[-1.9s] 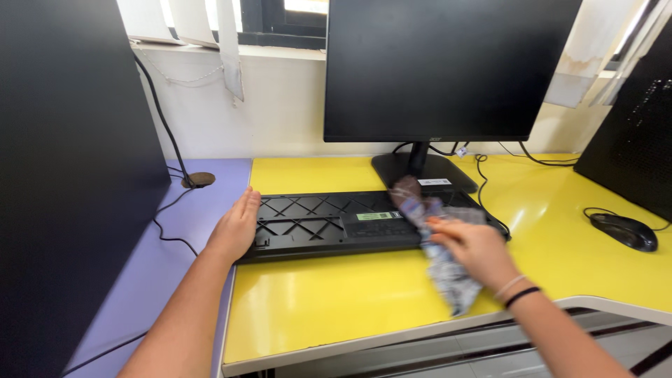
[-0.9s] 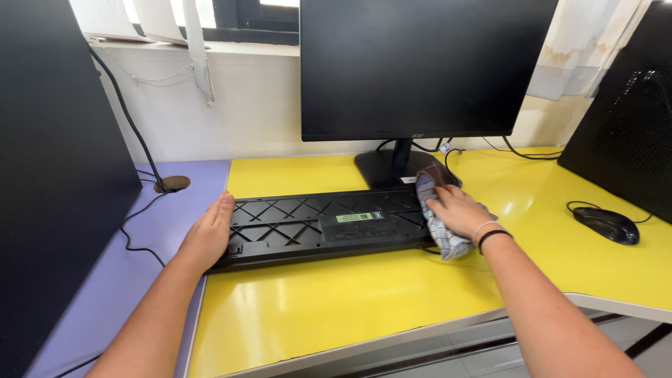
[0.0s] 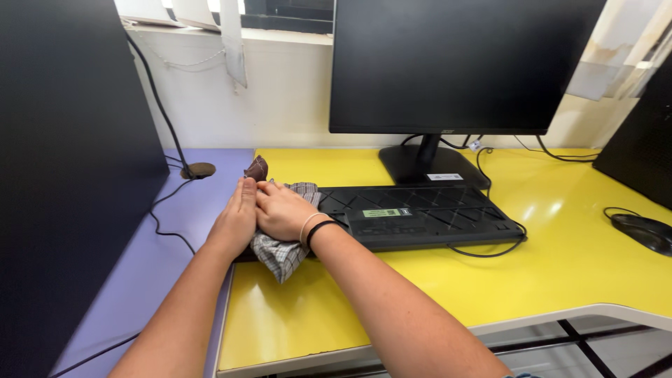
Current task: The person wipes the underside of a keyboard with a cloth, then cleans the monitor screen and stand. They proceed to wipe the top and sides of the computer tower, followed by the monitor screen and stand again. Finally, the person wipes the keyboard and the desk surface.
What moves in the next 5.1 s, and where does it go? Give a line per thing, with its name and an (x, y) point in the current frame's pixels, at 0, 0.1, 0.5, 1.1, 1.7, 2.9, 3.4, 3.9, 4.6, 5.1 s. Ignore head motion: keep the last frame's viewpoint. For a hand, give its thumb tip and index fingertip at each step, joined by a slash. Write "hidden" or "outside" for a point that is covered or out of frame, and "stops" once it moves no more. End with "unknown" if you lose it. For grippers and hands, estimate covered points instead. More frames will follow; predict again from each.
grey plaid cloth: (281, 223) (280, 222) (309, 220) (432, 212) (496, 238) (283, 229) (350, 214) (464, 206) (454, 238) (472, 232)
left hand: (249, 182)/(242, 179) (249, 182)/(241, 179) (257, 192)/(242, 181) (255, 195)/(243, 181) (249, 199)/(249, 182) (243, 204)/(219, 173) (245, 201)/(232, 178) (245, 198)/(236, 179) (246, 194)/(248, 184) (257, 191)/(240, 178)
right hand: (253, 206)/(250, 193) (255, 206)/(252, 193) (295, 203)/(293, 188) (430, 200)/(424, 186) (513, 221)/(513, 224) (253, 205)/(244, 186) (342, 190)/(342, 181) (472, 195)/(465, 183) (458, 238)/(451, 211) (489, 218)/(491, 205)

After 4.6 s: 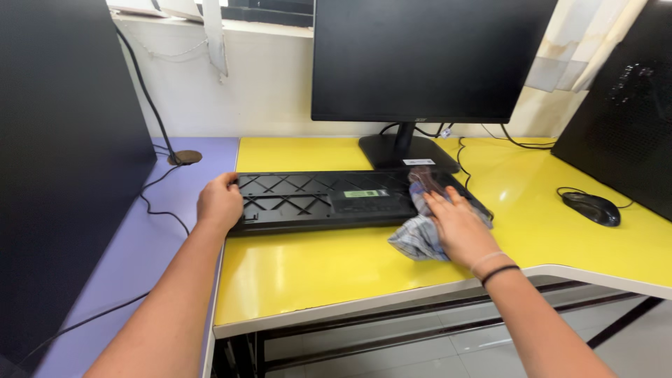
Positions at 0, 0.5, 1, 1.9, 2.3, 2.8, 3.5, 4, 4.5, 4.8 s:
grey plaid cloth: (428, 220) (448, 216) (458, 213) (476, 204) (433, 227) (438, 228) (468, 258) (583, 172) (448, 164) (455, 164)
black keyboard with green label underneath: (354, 200) (352, 204) (357, 205) (362, 186) (360, 207) (360, 206) (399, 217) (394, 224) (399, 189) (387, 177)
left hand: (233, 184)/(235, 175) (243, 181)/(227, 169) (234, 163)/(238, 178) (213, 132)/(231, 114) (247, 150)/(252, 155) (246, 140)/(242, 141) (297, 195)/(279, 150) (257, 258)/(265, 223) (270, 235)/(291, 220) (256, 209)/(275, 196)
right hand: (432, 219)/(425, 195) (462, 202)/(466, 190) (473, 199)/(481, 192) (495, 203)/(495, 187) (455, 209)/(454, 198) (463, 208)/(460, 200) (487, 231)/(497, 228) (594, 136)/(586, 135) (440, 128)/(435, 129) (442, 125)/(440, 123)

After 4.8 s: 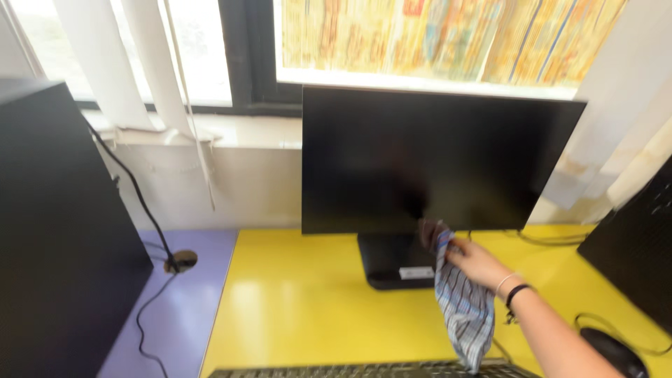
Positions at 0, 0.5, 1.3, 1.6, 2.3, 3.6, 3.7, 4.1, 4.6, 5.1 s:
grey plaid cloth: (460, 294) (438, 296) (425, 280) (381, 282) (432, 272) (375, 269) (365, 269) (410, 270) (397, 91) (336, 149)
black keyboard with green label underneath: (373, 371) (382, 345) (370, 337) (378, 338) (380, 314) stops
left hand: outside/(265, 360) (245, 362)/(254, 357) (283, 323)/(279, 317) (317, 309)/(315, 295) (388, 318)/(392, 304) (399, 327)/(367, 285) (400, 326)/(366, 278) (395, 326)/(382, 277) (348, 88)/(367, 76) (310, 128)/(306, 102)
right hand: (447, 252)/(447, 242) (446, 287)/(446, 271) (405, 306)/(407, 281) (375, 298)/(364, 276) (444, 265)/(437, 246) (381, 297)/(366, 276) (376, 295)/(362, 276) (435, 294)/(419, 280) (404, 140)/(385, 120) (340, 142)/(314, 106)

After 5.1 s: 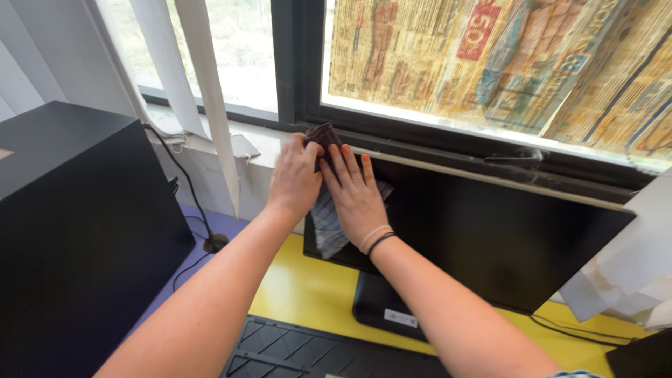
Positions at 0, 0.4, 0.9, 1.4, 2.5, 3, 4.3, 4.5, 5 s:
grey plaid cloth: (334, 197) (441, 208) (581, 218) (347, 180) (332, 204) (566, 257) (411, 278) (330, 268) (324, 282)
black monitor with stand: (446, 231) (446, 231) (459, 236) (420, 222) (447, 223) (449, 229) (444, 222) (438, 222) (435, 222)
left hand: (319, 173)/(319, 151) (329, 191)/(324, 165) (324, 151)/(324, 167) (315, 154)/(329, 178) (323, 150)/(331, 172) (332, 150)/(340, 174) (317, 150)/(326, 173) (314, 150)/(325, 170) (311, 151)/(322, 176)
right hand: (341, 190)/(323, 158) (473, 210)/(465, 176) (609, 221)/(630, 196) (321, 188)/(321, 159) (311, 221)/(304, 190) (566, 244)/(595, 248) (404, 268)/(437, 276) (317, 269)/(356, 264) (357, 280)/(355, 272)

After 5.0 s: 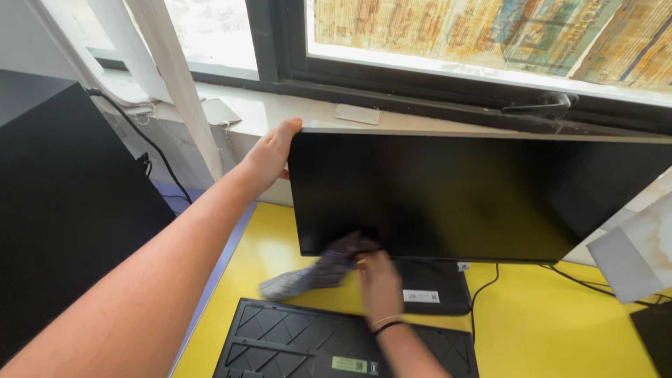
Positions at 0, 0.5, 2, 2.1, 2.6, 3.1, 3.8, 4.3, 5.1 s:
grey plaid cloth: (323, 269) (500, 286) (643, 191) (596, 204) (239, 175) (68, 182) (51, 210) (132, 107) (117, 94)
black monitor with stand: (457, 200) (459, 200) (459, 207) (456, 207) (339, 216) hidden hidden hidden hidden
left hand: (295, 118)/(312, 149) (301, 118)/(317, 148) (314, 124)/(328, 140) (319, 120)/(330, 119) (113, 110)/(125, 92) outside outside outside outside
right hand: (360, 264)/(358, 255) (548, 257)/(549, 255) (600, 188)/(647, 167) (578, 209)/(619, 187) (242, 137)/(262, 94) outside outside (54, 80)/(48, 65) (31, 68)/(44, 51)

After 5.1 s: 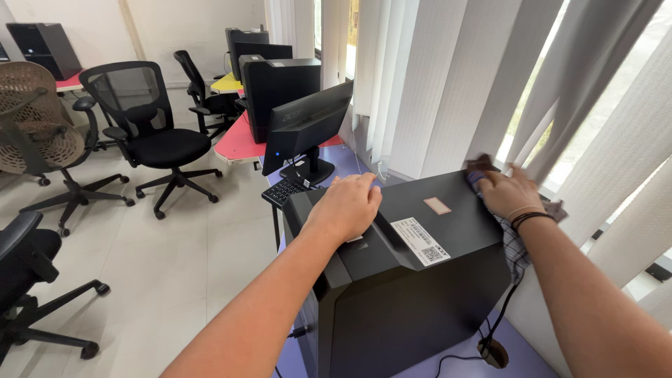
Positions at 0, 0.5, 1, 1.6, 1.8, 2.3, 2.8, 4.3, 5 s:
grey plaid cloth: (514, 218) (431, 272) (501, 256) (451, 230) (426, 265) (412, 328) (512, 249) (563, 242) hidden
left hand: (375, 188)/(371, 179) (371, 176)/(373, 176) (378, 180)/(374, 171) (378, 180)/(374, 175) (377, 177)/(375, 180) (384, 176)/(375, 187) (391, 188)/(382, 200) (386, 226)/(415, 219) (385, 233)/(407, 233)
right hand: (479, 179)/(486, 168) (381, 199)/(383, 170) (487, 223)/(475, 204) (418, 195)/(413, 187) (389, 215)/(376, 205) (423, 312)/(439, 308) (531, 241)/(541, 223) (544, 244)/(531, 241) (452, 321)/(467, 300)

